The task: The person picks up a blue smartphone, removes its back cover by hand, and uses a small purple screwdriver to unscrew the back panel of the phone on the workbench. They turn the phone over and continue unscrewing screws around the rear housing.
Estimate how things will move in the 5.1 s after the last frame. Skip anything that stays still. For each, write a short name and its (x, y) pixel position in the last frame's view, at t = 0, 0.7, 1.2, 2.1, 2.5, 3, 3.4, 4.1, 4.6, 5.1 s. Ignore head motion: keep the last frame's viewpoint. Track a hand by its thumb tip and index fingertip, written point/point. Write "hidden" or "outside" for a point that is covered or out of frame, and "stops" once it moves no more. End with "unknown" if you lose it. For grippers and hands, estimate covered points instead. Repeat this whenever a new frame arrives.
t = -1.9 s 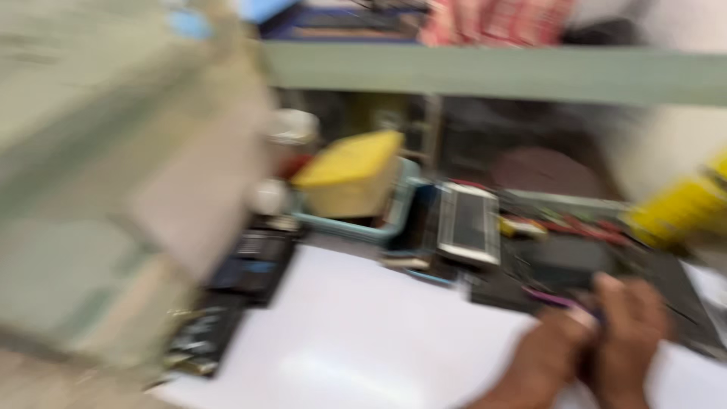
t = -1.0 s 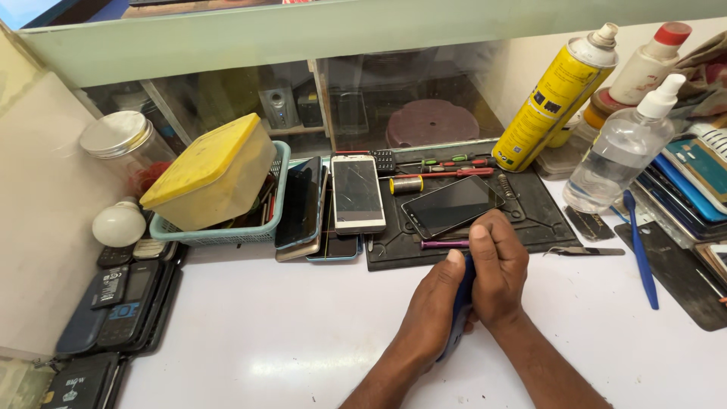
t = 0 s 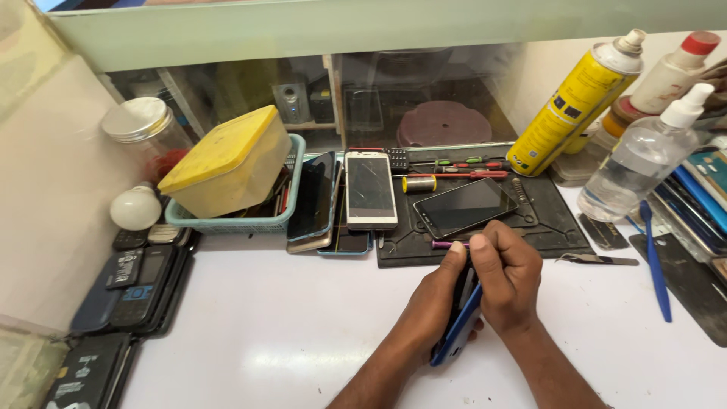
smartphone body with black housing and white label: (457, 301) (458, 285) (452, 288) (472, 319) (472, 319) (473, 313) (422, 293) (420, 291) (418, 291) (414, 292)
blue phone back cover: (461, 317) (560, 268) (558, 273) (572, 273) stops
small purple screwdriver: (458, 244) (458, 244) (458, 244) (464, 248) (498, 217) (522, 203) (489, 245) (471, 273) (469, 273) (462, 277)
left hand: (451, 245)/(479, 297) (422, 227)/(487, 256) (456, 279)/(466, 265) (465, 290)/(467, 276) (445, 273)/(462, 260) (497, 349)/(487, 271) (451, 329)/(441, 260) (446, 325)/(433, 267) (444, 325)/(431, 268) (439, 326)/(427, 266)
right hand: (480, 239)/(487, 266) (599, 203)/(590, 239) (585, 232)/(599, 242) (486, 253)/(484, 241) (513, 225)/(517, 217) (533, 211)/(532, 208) (500, 253)/(505, 243) (473, 278)/(478, 269) (472, 280)/(475, 271) (465, 285)/(462, 275)

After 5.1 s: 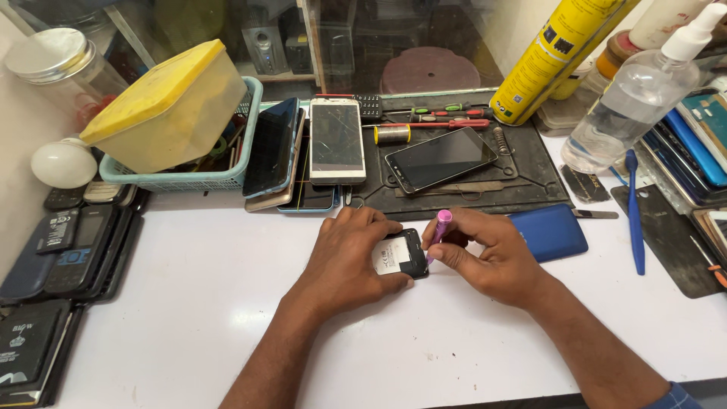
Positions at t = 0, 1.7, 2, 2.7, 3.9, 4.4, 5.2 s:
smartphone body with black housing and white label: (384, 258) hidden (393, 239) (421, 242) (426, 251) stops
small purple screwdriver: (437, 239) hidden hidden (485, 222) (490, 229) stops

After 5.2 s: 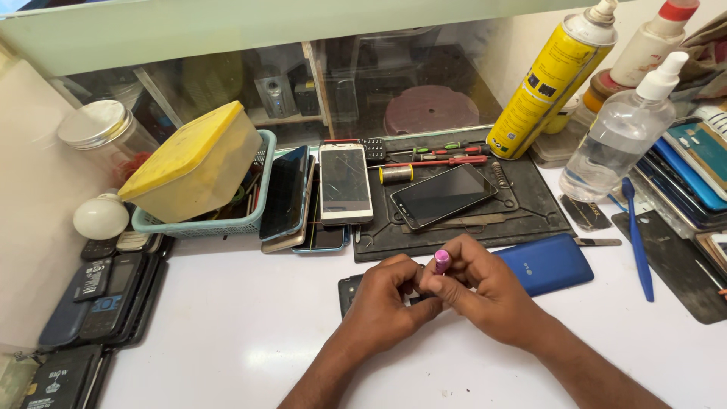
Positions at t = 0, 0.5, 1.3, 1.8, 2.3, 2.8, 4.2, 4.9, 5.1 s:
small purple screwdriver: (440, 272) (436, 270) (448, 265) (468, 257) (469, 256) (472, 251) (429, 186) (404, 179) (373, 184)
black touchscreen smartphone: (444, 195) (444, 195) (444, 195) (444, 195) (444, 195) (444, 195) (436, 198) (410, 157) (373, 138)
left hand: (443, 305)/(424, 295) (438, 308)/(431, 291) (419, 304)/(434, 273) (434, 314)/(443, 308) (438, 314)/(441, 307) (429, 315)/(434, 303) (446, 305)/(441, 299) (446, 300)/(436, 294) (446, 300)/(436, 294)
right hand: (434, 281)/(436, 271) (434, 293)/(435, 271) (456, 268)/(439, 259) (467, 258)/(459, 244) (465, 254)/(459, 242) (466, 246)/(463, 236) (428, 232)/(417, 185) (413, 168)/(417, 164) (384, 166)/(380, 159)

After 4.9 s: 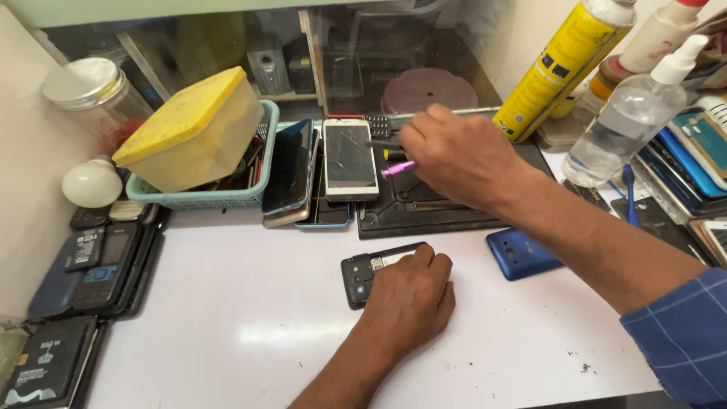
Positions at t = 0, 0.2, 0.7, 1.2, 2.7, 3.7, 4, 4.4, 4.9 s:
small purple screwdriver: (409, 166) (379, 170) (380, 183) (439, 234) (460, 284) (462, 240) (469, 249) (461, 249) (461, 250)
black touchscreen smartphone: (413, 143) (378, 123) (347, 145) stops
left hand: (445, 286)/(437, 280) (445, 286)/(436, 280) (444, 284)/(434, 280) (422, 272)/(426, 262) (417, 294)/(412, 241) (419, 287)/(420, 245) (421, 278)/(437, 257) (420, 287)/(435, 274) (421, 288)/(433, 279)
right hand: (419, 155)/(423, 151) (391, 152)/(388, 144) (380, 170)/(365, 162) (435, 245)/(430, 228) (452, 293)/(448, 280) (461, 252)/(446, 244) (465, 259)/(463, 246) (453, 260)/(455, 250) (453, 261)/(454, 251)

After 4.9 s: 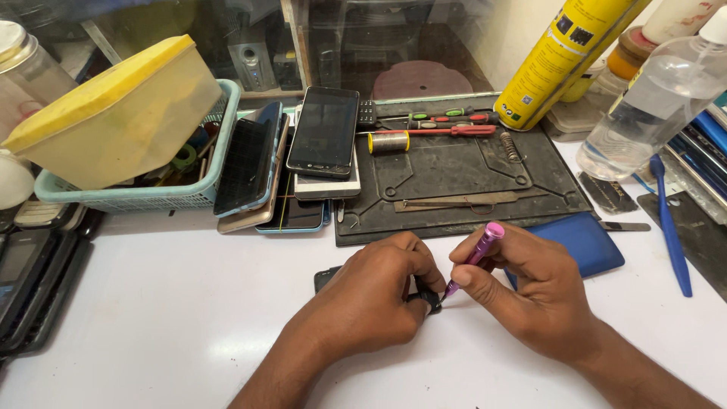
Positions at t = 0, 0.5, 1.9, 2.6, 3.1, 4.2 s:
small purple screwdriver: (470, 261) (467, 263) (490, 260) (461, 294) stops
left hand: (420, 310)/(435, 298) (423, 313)/(435, 294) (428, 312)/(433, 297) (411, 249)/(411, 238) (401, 248)/(404, 225) (384, 234)/(380, 217)
right hand: (460, 276)/(461, 263) (461, 279)/(449, 252) (487, 258)/(468, 236) (444, 315)/(448, 294) (449, 317)/(449, 297) (452, 315)/(451, 296)

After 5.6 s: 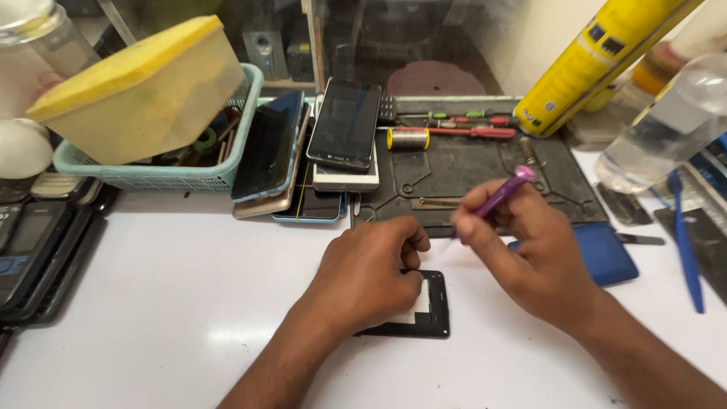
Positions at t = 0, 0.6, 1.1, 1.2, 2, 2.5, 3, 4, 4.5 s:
small purple screwdriver: (485, 209) (466, 229) (467, 229) (466, 229) (462, 238) (452, 236) (454, 227) (456, 225) (459, 221)
left hand: (408, 276)/(417, 251) (407, 278)/(414, 252) (405, 278)/(414, 252) (405, 278)/(414, 252) (449, 274)/(446, 249) (447, 271)/(444, 249) (454, 263)/(450, 253) (458, 263)/(436, 252) (452, 264)/(435, 250)
right hand: (464, 223)/(468, 204) (448, 252)/(456, 236) (445, 253)/(455, 239) (444, 255)/(453, 239) (446, 263)/(438, 249) (446, 247)/(457, 218) (460, 230)/(433, 222) (472, 222)/(440, 223) (465, 229)/(447, 211)

